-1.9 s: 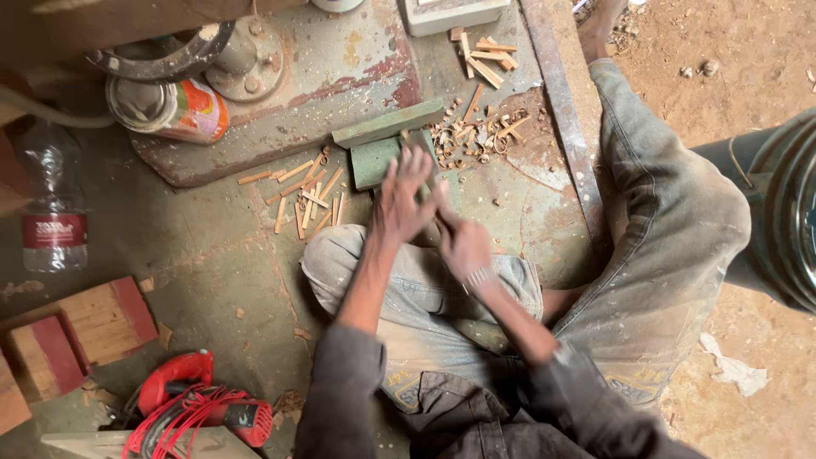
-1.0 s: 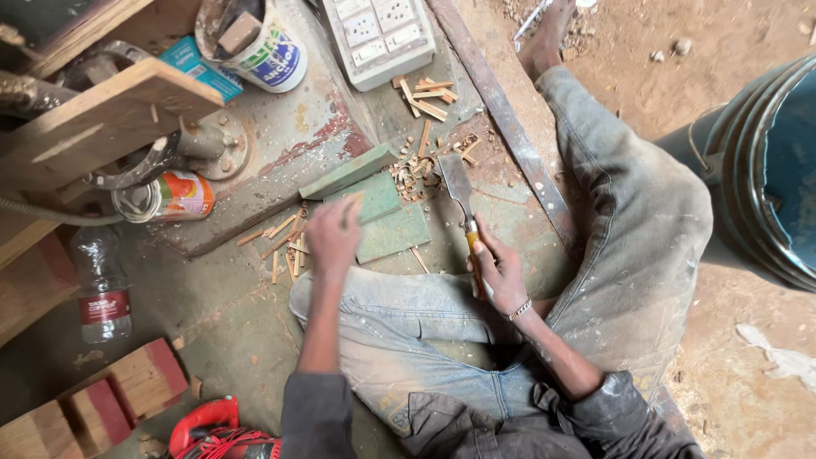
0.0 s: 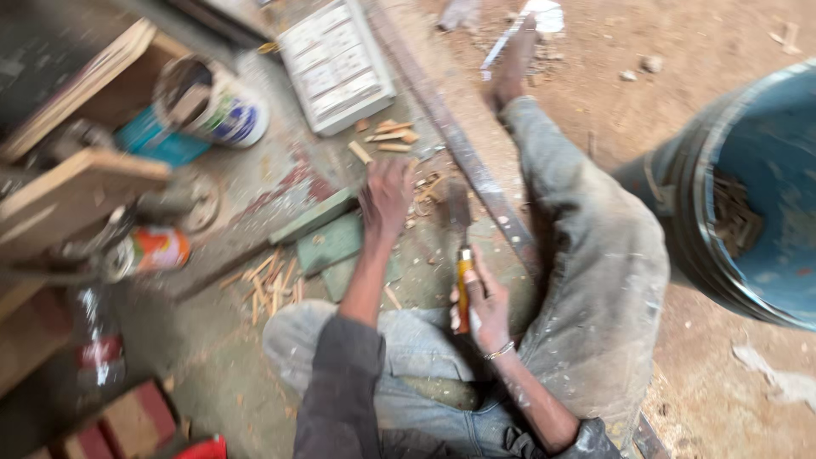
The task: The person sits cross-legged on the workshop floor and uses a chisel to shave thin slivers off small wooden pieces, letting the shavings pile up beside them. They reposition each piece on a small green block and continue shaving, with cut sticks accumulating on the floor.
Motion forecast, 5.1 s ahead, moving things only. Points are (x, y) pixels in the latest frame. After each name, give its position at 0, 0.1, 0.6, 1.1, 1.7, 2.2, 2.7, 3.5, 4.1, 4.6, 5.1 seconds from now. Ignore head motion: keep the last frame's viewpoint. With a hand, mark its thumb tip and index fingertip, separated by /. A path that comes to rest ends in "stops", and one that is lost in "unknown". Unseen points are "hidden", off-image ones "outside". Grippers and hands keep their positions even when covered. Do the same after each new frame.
chisel with yellow-orange handle: (463, 255) (469, 252) (468, 246) (472, 243) (470, 244) (465, 248) (397, 283) (397, 284) (394, 267) (380, 250) (398, 279)
small tan wooden stick: hidden hidden (358, 216) (331, 234) stops
left hand: (408, 176)/(403, 166) (391, 205)/(385, 197) (364, 211)/(360, 203) (364, 236)/(348, 224) (396, 285)/(377, 259) (395, 273)/(366, 259) (359, 263)/(344, 238) (379, 281)/(375, 254) (376, 268)/(375, 238) (345, 257)/(341, 226) (365, 275)/(369, 248)
right hand: (468, 274)/(472, 245) (472, 272)/(480, 241) (473, 266)/(480, 234) (478, 263)/(482, 231) (475, 265)/(480, 232) (469, 268)/(474, 236) (416, 317)/(410, 283) (413, 316)/(404, 282) (405, 299)/(393, 270) (386, 262)/(383, 239) (408, 302)/(408, 289)

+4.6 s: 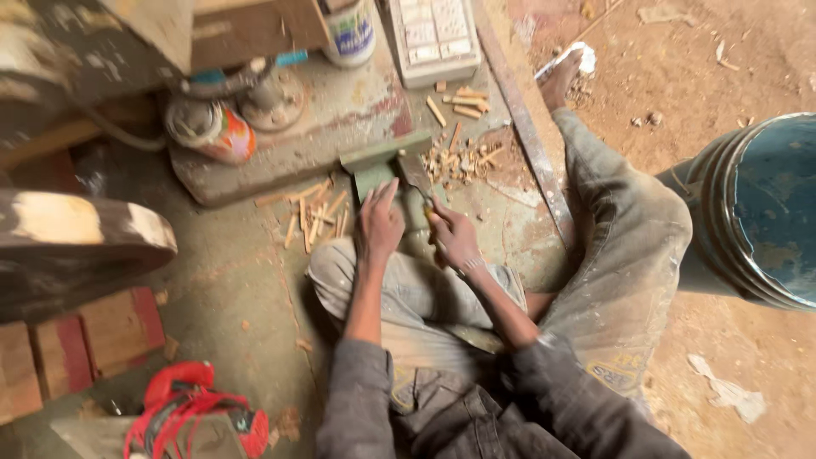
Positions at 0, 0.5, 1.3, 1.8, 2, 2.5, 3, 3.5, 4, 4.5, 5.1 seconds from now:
chisel with yellow-orange handle: (427, 204) (436, 235) (427, 212) (452, 194) (491, 216) (492, 207) (467, 223) (427, 236) (431, 237) (418, 221) (479, 231)
left hand: (387, 207)/(391, 177) (403, 227)/(413, 202) (400, 203)/(405, 175) (380, 183)/(380, 177) (378, 182)/(390, 175) (395, 184)/(386, 185) (382, 177)/(379, 178) (410, 240)/(415, 209) (417, 240)/(420, 206) (402, 214)/(412, 182) (397, 183)/(391, 184)
right hand: (432, 215)/(429, 197) (445, 255)/(444, 245) (427, 224)/(423, 216) (459, 195)/(449, 172) (496, 218)/(489, 195) (502, 221)/(497, 201) (477, 244)/(470, 234) (438, 265)/(432, 248) (441, 263)/(432, 231) (421, 236)/(421, 208) (485, 248)/(487, 221)

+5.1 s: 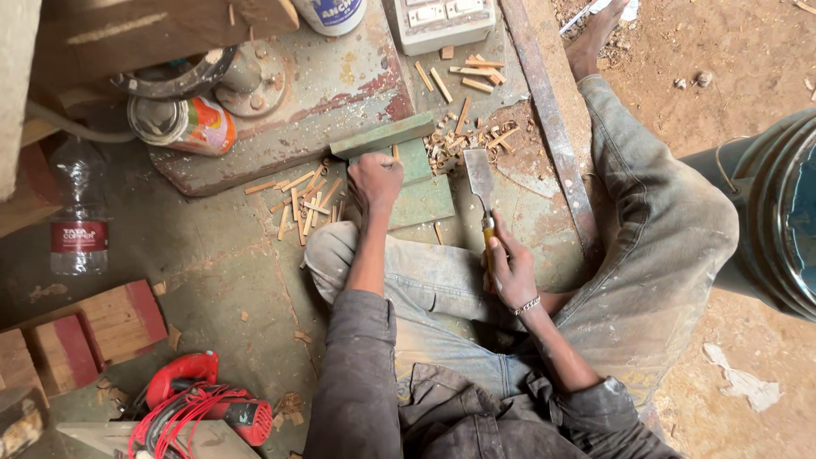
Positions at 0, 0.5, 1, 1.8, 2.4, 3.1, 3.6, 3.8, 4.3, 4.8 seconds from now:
chisel with yellow-orange handle: (487, 219) (437, 231) (435, 226) (427, 207) (482, 216) (533, 185) (543, 195) (544, 195) (542, 195) (518, 197)
small pale wooden stick: (441, 85) (441, 85) (441, 85) (441, 85) (441, 85) (441, 85) (441, 85) (449, 89) (391, 160) (402, 157)
small tan wooden stick: (395, 154) (399, 156) (399, 156) (399, 156) (399, 160) (399, 168) (496, 89) stops
left hand: (399, 161)/(393, 161) (389, 158)/(390, 149) (430, 213)/(425, 194) (424, 175)/(418, 155) (403, 167)/(391, 158) (381, 167)/(377, 151) (445, 116)/(433, 91) (441, 117)/(435, 121) (392, 181)/(388, 174) (431, 224)/(421, 192)
right hand: (492, 238)/(496, 208) (446, 259)/(445, 223) (444, 263)/(439, 230) (428, 222)/(425, 207) (486, 234)/(488, 206) (537, 205)/(538, 180) (548, 213)/(551, 189) (550, 213)/(550, 189) (545, 213)/(549, 187) (520, 219)/(527, 189)

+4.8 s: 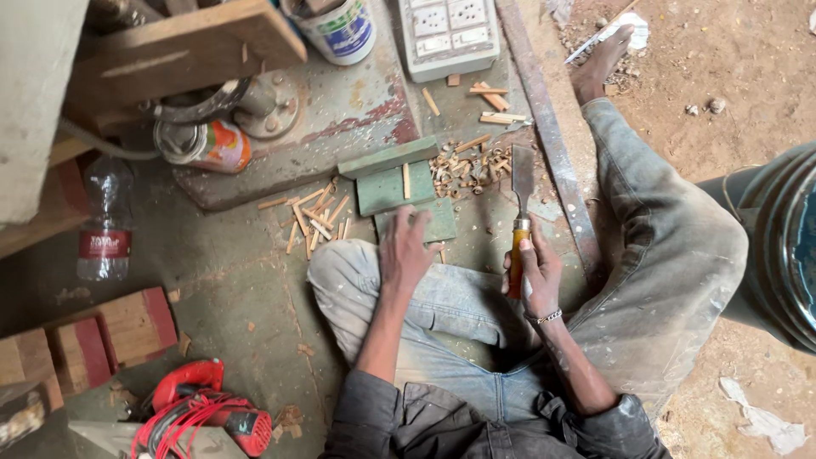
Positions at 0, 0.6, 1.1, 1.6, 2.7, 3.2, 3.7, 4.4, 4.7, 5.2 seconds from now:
chisel with yellow-orange handle: (522, 221) (494, 230) (471, 242) (446, 249) (450, 246) (452, 247) (448, 242) (444, 212) (450, 239) (439, 242)
left hand: (436, 244)/(426, 213) (418, 214)/(410, 196) (410, 211)/(400, 183) (420, 232)/(426, 210) (423, 237)/(432, 209) (424, 238)/(436, 211) (421, 232)/(433, 205) (395, 204)/(400, 174) (401, 211)/(411, 182) (419, 227)/(430, 201)
right hand: (524, 242)/(532, 213) (501, 260)/(507, 227) (481, 275)/(484, 243) (453, 279)/(452, 247) (457, 276)/(454, 242) (457, 279)/(453, 250) (449, 275)/(446, 245) (446, 232)/(447, 209) (455, 264)/(459, 233) (442, 279)/(446, 242)

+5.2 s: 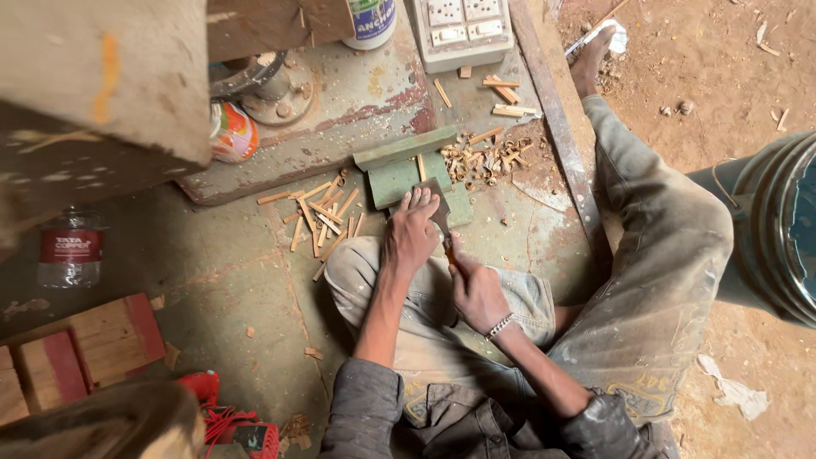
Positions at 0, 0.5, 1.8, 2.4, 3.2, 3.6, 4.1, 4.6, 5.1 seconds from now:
chisel with yellow-orange handle: (446, 235) (440, 218) (443, 221) (443, 213) (501, 243) (492, 243) (510, 233) stops
small pale wooden stick: (421, 167) (421, 167) (421, 167) (421, 167) (430, 173) (414, 189) (409, 169) (417, 163) (417, 163)
left hand: (422, 221)/(433, 195) (418, 198)/(427, 171) (448, 201)/(438, 171) (465, 220)/(470, 209) (423, 181)/(417, 173) (400, 194)/(397, 186) (407, 163)/(388, 161) (433, 221)/(399, 202) (443, 228)/(413, 193)
right hand: (454, 271)/(456, 234) (439, 247)/(442, 214) (440, 233)/(437, 232) (451, 247)/(447, 252) (504, 275)/(510, 245) (495, 272)/(499, 242) (511, 262)/(521, 231) (515, 259)/(527, 229) (511, 265)/(522, 233)

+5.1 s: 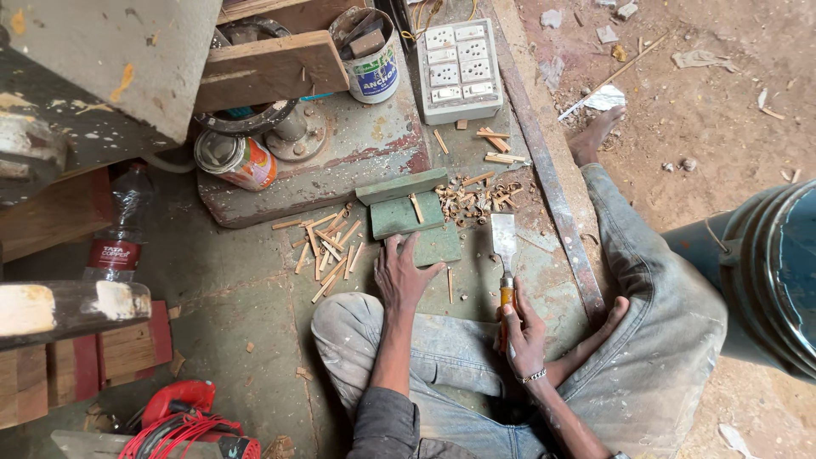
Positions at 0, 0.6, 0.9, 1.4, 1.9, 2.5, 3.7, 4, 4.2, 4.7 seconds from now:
chisel with yellow-orange handle: (506, 280) (457, 264) (452, 257) (440, 257) (486, 259) (490, 278) (454, 266) (449, 256) (436, 248) (484, 263)
left hand: (442, 268)/(415, 234) (430, 252)/(429, 226) (429, 255)/(435, 225) (428, 241)/(434, 219) (394, 234)/(394, 220) (411, 210)/(409, 215) (452, 263)/(440, 241) (444, 249)/(436, 230) (429, 222)/(424, 208) (415, 211)/(407, 203)
right hand: (507, 308)/(519, 278) (470, 287)/(468, 258) (462, 277)/(459, 252) (443, 274)/(443, 253) (494, 281)/(495, 257) (493, 304)/(502, 273) (466, 297)/(464, 269) (459, 284)/(457, 258) (431, 260)/(430, 245) (494, 280)/(494, 255)

